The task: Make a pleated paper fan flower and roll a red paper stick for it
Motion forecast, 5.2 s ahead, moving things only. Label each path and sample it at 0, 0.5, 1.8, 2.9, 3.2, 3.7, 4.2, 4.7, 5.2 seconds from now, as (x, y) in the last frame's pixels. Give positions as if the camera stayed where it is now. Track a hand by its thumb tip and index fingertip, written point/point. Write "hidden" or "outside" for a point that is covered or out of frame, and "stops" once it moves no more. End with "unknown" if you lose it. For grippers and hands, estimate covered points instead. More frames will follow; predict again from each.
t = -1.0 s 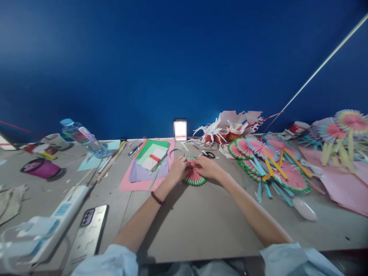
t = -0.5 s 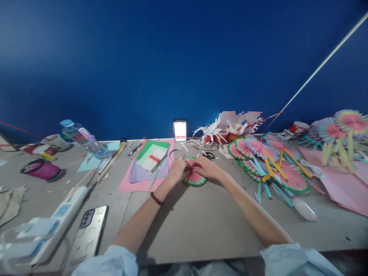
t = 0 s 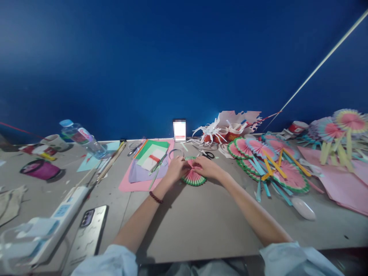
pink and green pleated paper fan: (194, 172) (195, 166) (200, 166) (197, 168) stops
left hand: (189, 168)/(190, 167) (183, 165)/(185, 166) (191, 178)/(192, 180) (193, 185)/(200, 177) (192, 183)/(200, 176) (193, 184)/(198, 177) (194, 186)/(200, 181) (197, 185)/(199, 183) (197, 185)/(199, 182)
right hand: (194, 169)/(193, 168) (200, 166)/(195, 167) (207, 180)/(205, 182) (200, 183)/(201, 182) stops

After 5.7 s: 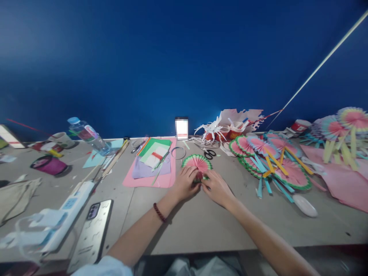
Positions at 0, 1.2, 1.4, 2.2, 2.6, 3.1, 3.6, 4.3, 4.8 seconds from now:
pink and green pleated paper fan: (197, 166) (198, 170) (197, 168) (202, 170) (204, 169) (205, 172) (199, 177) (199, 171) (198, 170)
left hand: (198, 184)/(201, 173) (189, 169)/(187, 158) (188, 168)/(185, 158) (194, 172)/(192, 166) (188, 167)/(187, 160) (176, 164)/(176, 156) (177, 168)/(181, 160) (187, 170)/(190, 164) (162, 157)/(159, 150)
right hand: (204, 183)/(200, 184) (206, 179)/(203, 181) (206, 175)/(208, 177) (210, 169)/(213, 163) (214, 166)/(218, 163) (214, 166)/(217, 162) (213, 169)/(210, 167) (203, 181)/(198, 172) (201, 183)/(198, 170)

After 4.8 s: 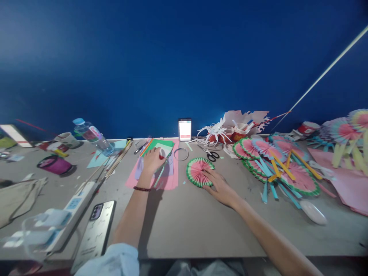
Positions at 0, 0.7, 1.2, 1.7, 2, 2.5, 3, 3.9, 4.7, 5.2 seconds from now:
green paper sheet: (161, 146) (160, 148) (160, 148) (159, 146) (160, 143) (162, 146) (163, 145) (165, 144) (162, 138) (160, 135)
pale green paper sheet: (160, 152) (156, 148) (153, 148) (154, 148) (157, 146) hidden hidden hidden hidden hidden
lavender paper sheet: (159, 170) (159, 170) (159, 170) (159, 170) (159, 170) (159, 170) (159, 170) (159, 164) (161, 157) (167, 149)
left hand: (165, 158)/(162, 151) (164, 158)/(161, 151) (164, 162)/(164, 154) (162, 155)/(164, 155) (161, 151)/(164, 152) (165, 151)/(168, 151) (165, 151)/(169, 153) (159, 151)/(164, 154) (160, 148)/(164, 146) (155, 147)/(160, 143)
right hand: (204, 185)/(200, 172) (201, 180)/(194, 174) (174, 163)/(171, 158) (170, 165)/(166, 161) (170, 165)/(167, 160) (169, 155)/(165, 154) (171, 162)/(165, 160) (173, 165)/(169, 164) (172, 155)/(167, 154) (184, 146)/(178, 145)

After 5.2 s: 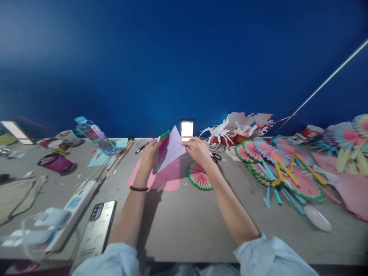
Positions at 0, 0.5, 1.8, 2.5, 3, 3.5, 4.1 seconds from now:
green paper sheet: (164, 136) (161, 133) (165, 147) (169, 144) (173, 147) (184, 141) (165, 148)
pale green paper sheet: hidden hidden hidden (163, 146) (162, 146) (166, 150) (156, 162)
lavender paper sheet: (171, 150) (169, 153) (168, 170) stops
stack of red paper: (163, 143) (160, 141) (172, 159) (171, 159) (174, 157) (185, 146) (180, 148)
left hand: (157, 147)/(162, 143) (155, 145)/(161, 142) (167, 156)/(176, 151) (169, 157)/(176, 152) (163, 155)/(168, 152) (171, 156)/(172, 142) (167, 143)/(170, 142)
right hand: (186, 147)/(180, 145) (182, 148)/(175, 146) (174, 153)/(171, 155) (176, 157)/(171, 147) (182, 150)/(177, 139) (200, 137)/(196, 129) (201, 144)/(198, 146)

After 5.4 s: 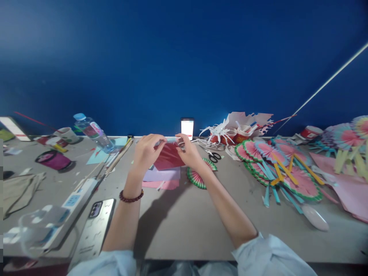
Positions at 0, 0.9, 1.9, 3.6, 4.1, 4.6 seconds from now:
stack of red paper: (170, 156) (172, 160) (174, 164) (172, 165) (172, 166) (177, 163)
left hand: (164, 142)/(166, 143) (167, 151)/(171, 155) (170, 158)/(167, 165) unknown
right hand: (179, 149)/(174, 137) (180, 154)/(175, 155) (183, 160)/(182, 166) (181, 163)/(171, 165) (181, 164)/(175, 167) (185, 146)/(181, 148)

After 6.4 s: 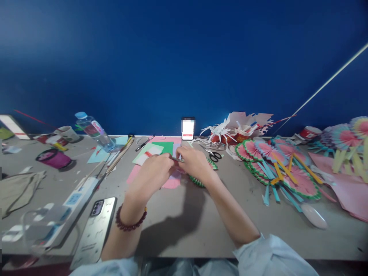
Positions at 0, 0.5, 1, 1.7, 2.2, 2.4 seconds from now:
stack of red paper: (177, 165) (177, 162) (175, 160) (175, 159) (173, 155) (168, 153)
single red paper sheet: hidden hidden (175, 154) (176, 139) (209, 116) (210, 115)

